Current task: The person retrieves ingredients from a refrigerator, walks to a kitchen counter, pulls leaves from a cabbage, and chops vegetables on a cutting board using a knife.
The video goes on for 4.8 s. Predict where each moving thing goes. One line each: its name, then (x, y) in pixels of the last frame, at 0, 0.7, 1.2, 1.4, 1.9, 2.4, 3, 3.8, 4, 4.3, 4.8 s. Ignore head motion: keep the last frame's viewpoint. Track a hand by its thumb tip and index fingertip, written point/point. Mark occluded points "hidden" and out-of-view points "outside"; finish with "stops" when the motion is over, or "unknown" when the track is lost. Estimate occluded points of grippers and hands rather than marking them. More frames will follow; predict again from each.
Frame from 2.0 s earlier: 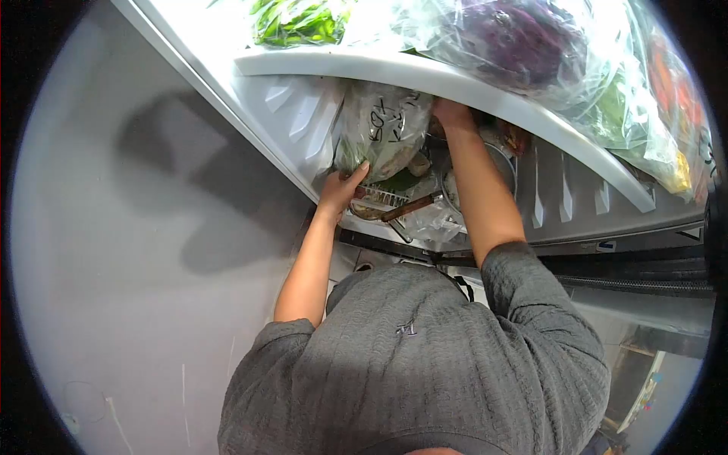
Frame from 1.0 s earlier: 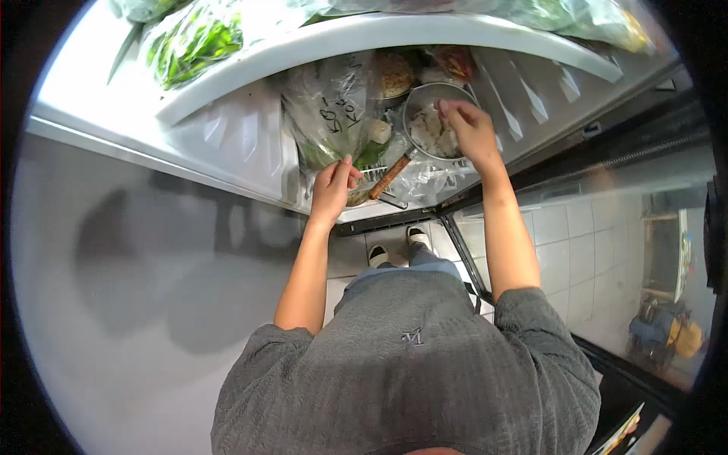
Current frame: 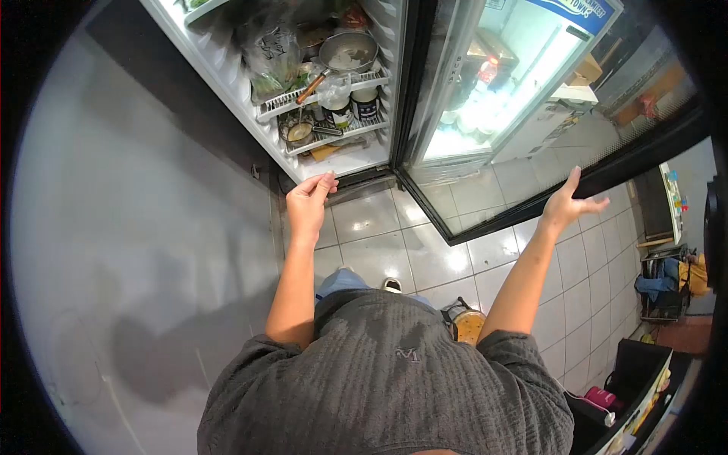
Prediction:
black-framed glass refrigerator door: (529, 114) (504, 112) (356, 97) (289, 57) (289, 57) (289, 57) hidden hidden hidden hidden hidden
left hand: (329, 174)/(333, 177) (259, 226)/(264, 223) (207, 245)/(213, 240) (193, 249)/(200, 245) (189, 236)/(194, 234) (237, 392)/(240, 384) outside outside outside outside outside
right hand: (574, 170)/(605, 202) (516, 241)/(515, 234) (296, 212)/(317, 206) (275, 187)/(286, 180) (270, 124)/(274, 121) (204, 252)/(206, 247) outside outside outside outside outside

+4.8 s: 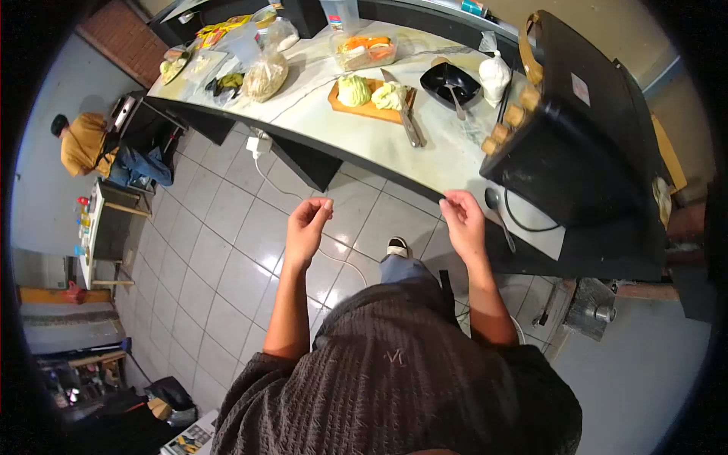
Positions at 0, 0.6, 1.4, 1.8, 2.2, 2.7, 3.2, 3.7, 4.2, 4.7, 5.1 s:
round light green cabbage chunk: (354, 91) (358, 87) (379, 36) stops
pale white cabbage wedge: (389, 97) (389, 97) (389, 94) (388, 92) (385, 83) (380, 76) (373, 79) (375, 82) (405, 81) (391, 81) (378, 81)
small cabbage leaf piece: hidden hidden hidden hidden hidden hidden hidden (364, 71) (367, 83) (374, 92) (374, 92)
left hand: (330, 204)/(332, 204) (354, 97)/(365, 73) (380, 31)/(376, 26) (338, 31)/(339, 36) (346, 59)/(349, 59) (363, 68)/(371, 65) (359, 67)/(364, 67) (359, 68)/(363, 67) (362, 80)/(363, 76) (361, 75)/(364, 70) (363, 79)/(374, 63)
right hand: (442, 204)/(445, 197) (421, 102)/(427, 100) (391, 95)/(401, 93) (381, 96)/(400, 79) (377, 87)/(394, 74) (378, 70)/(396, 66) (380, 72)/(386, 68) (378, 74)/(383, 71) (411, 77)/(415, 75) (396, 75)/(401, 71) (390, 75)/(388, 70)

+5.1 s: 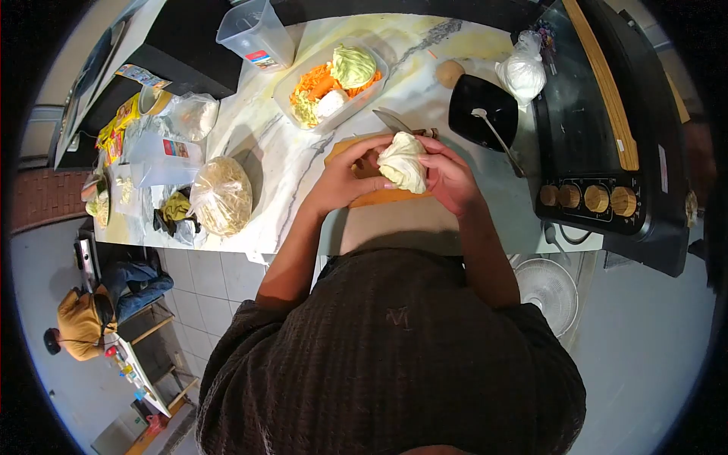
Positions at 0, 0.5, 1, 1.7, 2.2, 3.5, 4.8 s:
pale white cabbage wedge: (404, 162) (388, 159) (377, 143) (391, 157) (389, 156) (305, 110) (305, 110)
kitchen knife: (394, 123) (394, 123) (394, 123) (394, 123) (394, 123) (423, 160) (415, 161)
left hand: (391, 181)/(391, 141) (378, 176)/(374, 154) (371, 158)/(364, 131) (378, 174)/(378, 141) (387, 172)/(382, 139) (393, 173)/(396, 166) (404, 171)/(404, 166)
right hand: (425, 154)/(410, 137) (404, 171)/(397, 137) (392, 148)/(395, 132) (404, 158)/(400, 144) (406, 157)/(405, 141) (440, 207)/(446, 211) (429, 205)/(436, 212)

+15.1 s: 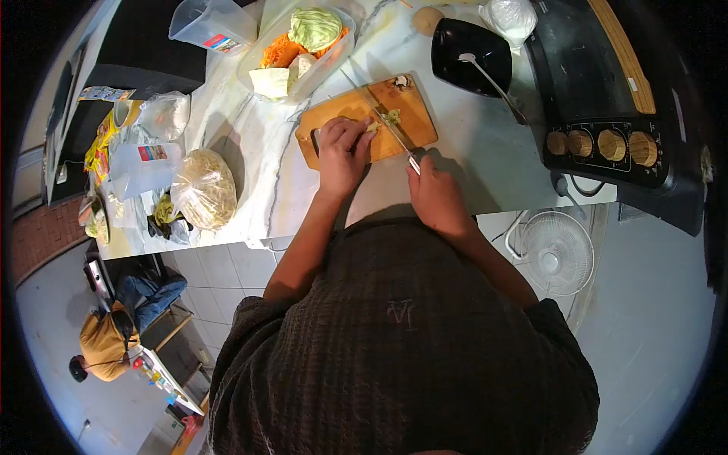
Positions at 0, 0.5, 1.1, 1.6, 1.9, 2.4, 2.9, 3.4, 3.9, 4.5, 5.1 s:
kitchen knife: (387, 124) (378, 127) (378, 124) (383, 123) (383, 124) (377, 128) (376, 124) (383, 125) (377, 128) (380, 129) (402, 127)

